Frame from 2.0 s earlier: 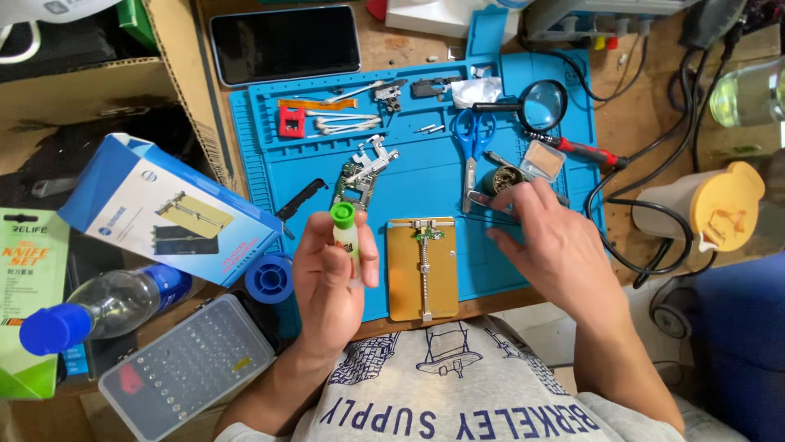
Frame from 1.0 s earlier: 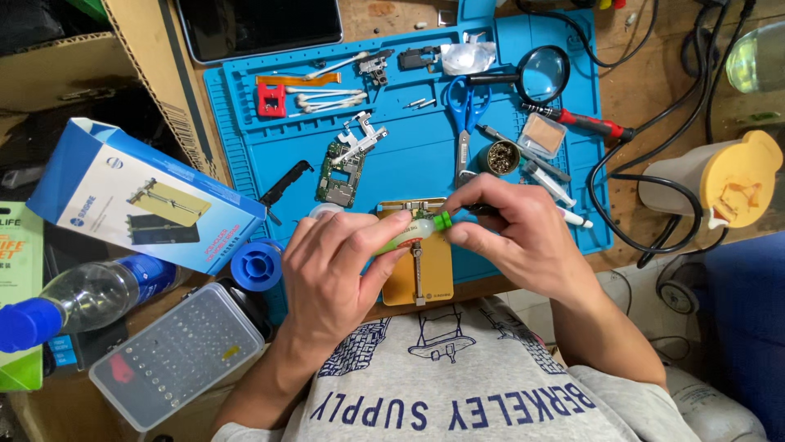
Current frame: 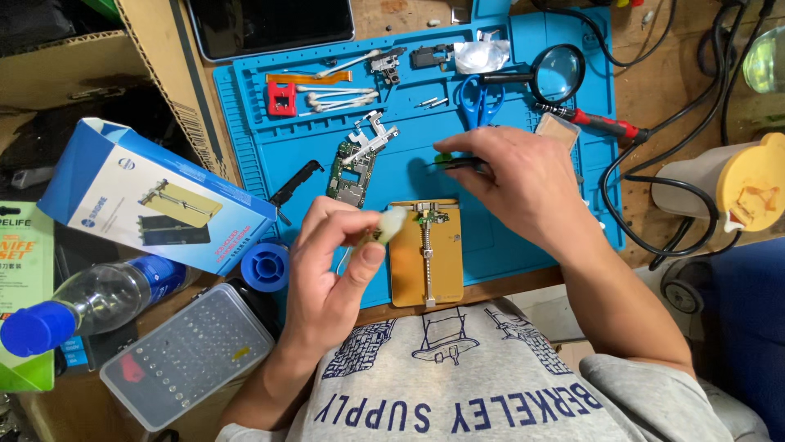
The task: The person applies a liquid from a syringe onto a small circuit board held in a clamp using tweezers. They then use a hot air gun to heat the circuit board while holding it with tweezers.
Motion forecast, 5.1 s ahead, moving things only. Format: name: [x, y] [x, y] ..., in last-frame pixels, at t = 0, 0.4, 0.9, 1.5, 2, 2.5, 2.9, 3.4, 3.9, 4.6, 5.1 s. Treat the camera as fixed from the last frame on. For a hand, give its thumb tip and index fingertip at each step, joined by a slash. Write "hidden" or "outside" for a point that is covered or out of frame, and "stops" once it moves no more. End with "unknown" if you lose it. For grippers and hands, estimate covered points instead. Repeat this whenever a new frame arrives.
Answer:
flux syringe with green label: [378, 233] [357, 232] [384, 227] [398, 238] [419, 255] [405, 245] [403, 237] [407, 240] [404, 247] [411, 250] [413, 251]
green syringe cap: [443, 158] [425, 153] stops
black curved tweezers: [469, 163] [541, 188] [503, 237] [494, 242] [505, 255] [494, 242] [499, 237] [479, 248] hidden hidden hidden
left hand: [376, 249]/[389, 230] [364, 251]/[370, 218] [374, 250]/[393, 213] [398, 262]/[409, 221] [430, 279]/[437, 238] [410, 268]/[422, 228] [404, 260]/[414, 220] [403, 263]/[420, 226] [400, 273]/[420, 233] [409, 275]/[427, 238] [413, 274]/[432, 239]
right hand: [456, 168]/[442, 146] [533, 198]/[471, 215] [470, 245]/[481, 233] [502, 253]/[478, 247] [492, 262]/[468, 266] [474, 259]/[495, 247] [508, 248]/[478, 247] [505, 243]/[470, 261] [477, 250]/[459, 262] [479, 261]/[462, 266] [480, 265]/[465, 268]

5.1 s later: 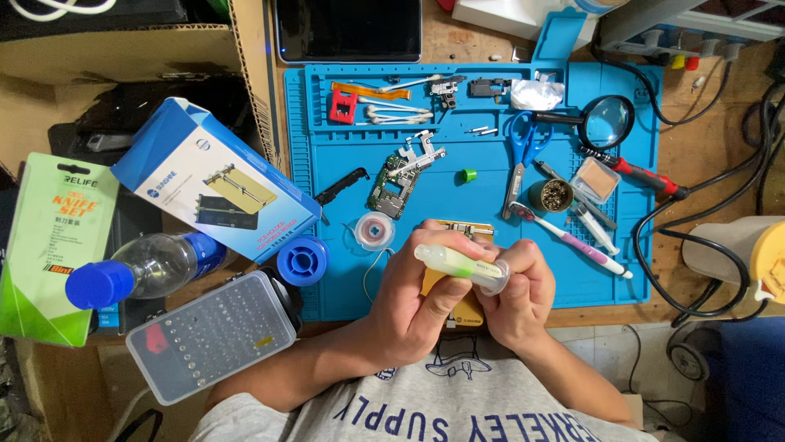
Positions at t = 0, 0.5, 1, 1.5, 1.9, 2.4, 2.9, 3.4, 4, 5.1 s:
flux syringe with green label: [461, 265] [458, 265] [409, 270] [415, 260] [430, 261] [441, 264] [444, 268] [445, 269] [444, 267] [424, 273]
black curved tweezers: hidden hidden [488, 281] [599, 240] [582, 237] [576, 243] [577, 243] [575, 243] [577, 245] [546, 260]
left hand: [461, 287]/[479, 257] [457, 287]/[476, 257] [416, 296]/[430, 267] [433, 279]/[411, 248] [446, 278]/[424, 249] [455, 284]/[435, 253] [459, 287]/[437, 256] [458, 287]/[439, 256] [461, 285]/[439, 257] [440, 285]/[420, 256]
right hand: [520, 290]/[498, 291] [517, 288]/[497, 293] [526, 284]/[513, 288] [580, 254]/[582, 252] [585, 244]/[592, 237] [583, 250]/[585, 242] [585, 247]/[584, 239] [585, 250]/[583, 238] [585, 252]/[585, 241] [544, 267]/[543, 258]

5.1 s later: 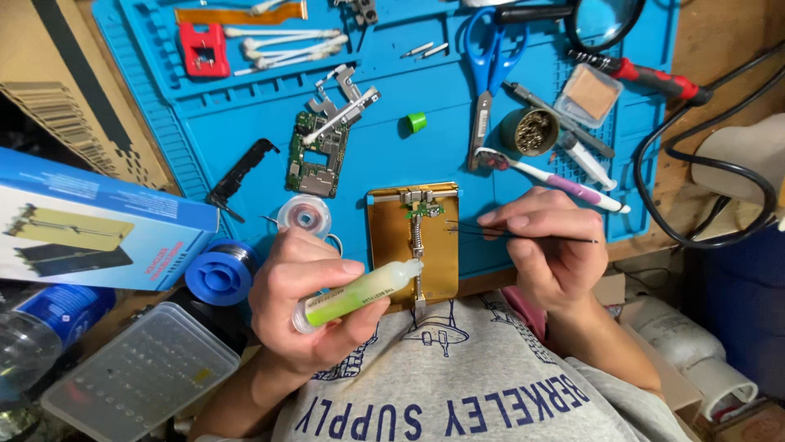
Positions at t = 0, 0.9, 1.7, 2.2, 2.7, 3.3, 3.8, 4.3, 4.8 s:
black curved tweezers: [521, 235] [498, 229] [497, 235] [498, 233] [503, 217] [500, 225] [493, 234] [486, 244] [471, 242]
left hand: [382, 306]/[350, 273] [370, 305]/[345, 261] [378, 305]/[348, 263] [374, 310]/[343, 266] [368, 317]/[347, 266] [370, 318]/[347, 270] [368, 323]/[347, 270] [368, 317]/[348, 267] [359, 325]/[345, 272]
right hand: [519, 246]/[518, 231] [495, 234]/[496, 230] [497, 237]/[492, 237] [495, 235]/[493, 235] [496, 218]/[495, 215] [494, 227]/[489, 227] [488, 233]/[482, 231] [484, 259]/[474, 240] [469, 254]/[462, 233]

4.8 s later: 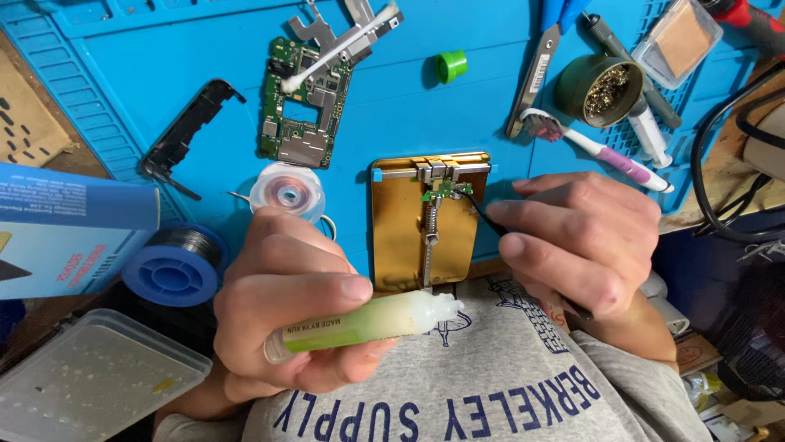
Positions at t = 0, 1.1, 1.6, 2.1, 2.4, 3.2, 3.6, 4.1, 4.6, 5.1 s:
flux syringe with green label: [362, 324] [364, 319] [361, 320] [361, 319] [358, 323] [358, 322] [393, 300] [399, 303] [402, 306] [389, 302]
black curved tweezers: [524, 253] [553, 233] [547, 242] [550, 238] [556, 229] [551, 243] [631, 266] [631, 283] [632, 286] [627, 268]
left hand: [374, 358]/[355, 291] [399, 332]/[353, 282] [396, 337]/[349, 285] [389, 332]/[348, 286] [389, 335]/[346, 291] [391, 333]/[347, 292] [412, 303]/[384, 272] [410, 311]/[393, 275] [412, 313]/[395, 276] [404, 319]/[379, 270]
right hand: [518, 267]/[514, 241] [547, 236]/[540, 232] [540, 258]/[536, 237] [551, 237]/[543, 236] [546, 232]/[544, 227] [544, 244]/[541, 237] [623, 278]/[648, 260] [626, 299]/[650, 274] [618, 303]/[647, 277] [622, 285]/[633, 261]

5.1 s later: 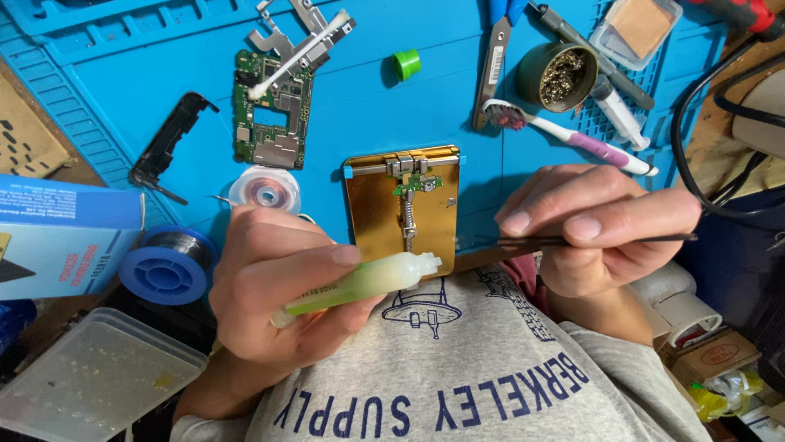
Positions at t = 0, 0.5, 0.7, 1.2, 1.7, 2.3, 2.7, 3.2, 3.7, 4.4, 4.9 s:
flux syringe with green label: [356, 287] [341, 294] [343, 296] [342, 294] [343, 298] [344, 300] [344, 301] [344, 302] [344, 307] [343, 310] [343, 314]
black curved tweezers: [579, 241] [528, 211] [523, 212] [520, 213] [520, 214] [521, 211] [515, 219] [518, 221] [505, 232] [489, 247] [504, 233]
left hand: [373, 304]/[343, 256] [368, 306]/[327, 263] [368, 311]/[330, 266] [368, 309]/[329, 263] [366, 311]/[332, 267] [367, 313]/[337, 271] [365, 314]/[333, 269] [363, 319]/[332, 271] [366, 320]/[335, 276] [363, 325]/[336, 277] [362, 334]/[334, 285]
right hand: [575, 257]/[586, 233] [524, 218]/[525, 209] [517, 219]/[516, 210] [512, 224]/[514, 212] [514, 224]/[516, 214] [518, 221]/[517, 209] [507, 220]/[511, 218] [510, 223]/[511, 217] [503, 234]/[500, 232] [479, 260]/[485, 248] [494, 232]/[486, 229]

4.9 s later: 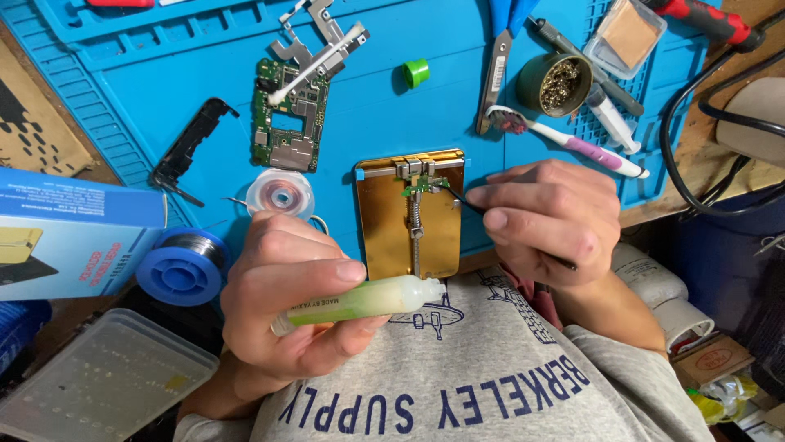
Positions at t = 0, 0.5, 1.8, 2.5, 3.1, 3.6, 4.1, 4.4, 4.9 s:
black curved tweezers: [509, 227] [508, 219] [510, 231] [509, 215] [510, 211] [516, 218] [515, 221] [499, 240] [502, 257]
left hand: [376, 324]/[350, 276] [374, 321]/[340, 276] [377, 316]/[344, 277] [372, 314]/[335, 273] [375, 318]/[338, 277] [374, 321]/[336, 281] [373, 319]/[336, 277] [375, 316]/[338, 275] [372, 323]/[333, 280]
right hand: [500, 227]/[492, 224] [502, 209]/[481, 220] [505, 228]/[492, 227] [501, 212]/[487, 220] [493, 214]/[489, 212] [508, 222]/[509, 216] [504, 224]/[500, 223] [493, 239]/[484, 237] [485, 251]/[486, 247]

